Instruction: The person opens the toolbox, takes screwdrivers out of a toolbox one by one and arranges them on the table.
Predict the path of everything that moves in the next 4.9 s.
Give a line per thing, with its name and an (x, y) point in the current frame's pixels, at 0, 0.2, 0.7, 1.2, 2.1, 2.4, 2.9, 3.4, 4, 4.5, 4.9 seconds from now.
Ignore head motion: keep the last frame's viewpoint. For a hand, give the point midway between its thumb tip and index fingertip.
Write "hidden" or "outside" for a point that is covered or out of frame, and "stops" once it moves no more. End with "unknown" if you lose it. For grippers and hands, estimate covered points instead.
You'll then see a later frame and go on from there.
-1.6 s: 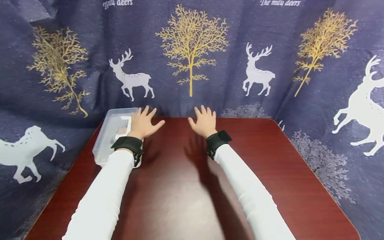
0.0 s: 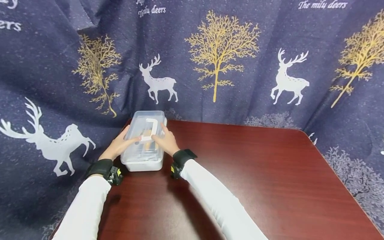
translucent white plastic toolbox: (145, 141) (151, 140) (173, 143) (189, 147) (201, 152) (200, 153) stops
left hand: (132, 129) (137, 130) (158, 133) (175, 137) (182, 142) (186, 143) stops
right hand: (156, 129) (162, 129) (181, 132) (199, 137) (218, 144) (212, 147) (215, 147) (215, 149) (224, 154) (218, 159) (217, 158)

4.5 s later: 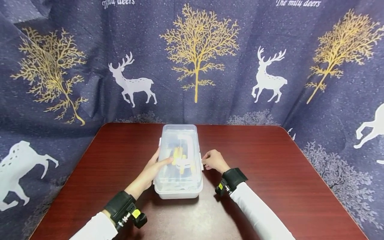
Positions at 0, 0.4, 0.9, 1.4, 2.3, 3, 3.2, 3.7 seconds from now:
left hand: (166, 151) (166, 151) (167, 150) (173, 143) (190, 142) (183, 139) (182, 139) (177, 137)
right hand: (201, 163) (201, 162) (197, 146) (197, 146) (198, 147) (198, 146) (201, 148) (200, 151)

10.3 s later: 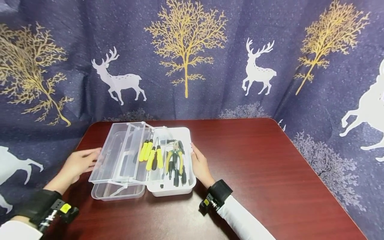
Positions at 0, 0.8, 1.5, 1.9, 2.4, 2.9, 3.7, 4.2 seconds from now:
yellow-handled screwdriver: (160, 155) (160, 155) (160, 155) hidden hidden hidden (163, 148) (179, 143)
left hand: (99, 152) (98, 160) (99, 161) (99, 161) (100, 162) stops
right hand: (191, 147) (191, 146) (159, 158) (154, 156) (155, 154) (157, 152) (165, 154) (179, 150)

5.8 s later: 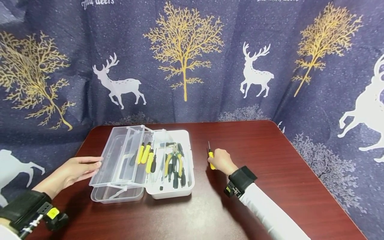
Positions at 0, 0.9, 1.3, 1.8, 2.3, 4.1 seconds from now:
right hand: (211, 162) (209, 166) (209, 167) (209, 167) (208, 164) (152, 164)

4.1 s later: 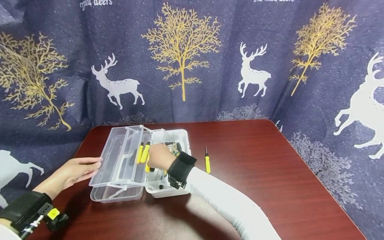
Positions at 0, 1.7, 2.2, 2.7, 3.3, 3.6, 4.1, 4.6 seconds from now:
black-handled screwdriver: (152, 167) hidden hidden hidden (156, 151) (160, 148) (174, 146) (185, 146)
right hand: (151, 164) (148, 160) (147, 160) (150, 161) (155, 159) (161, 156) (175, 154) (186, 153)

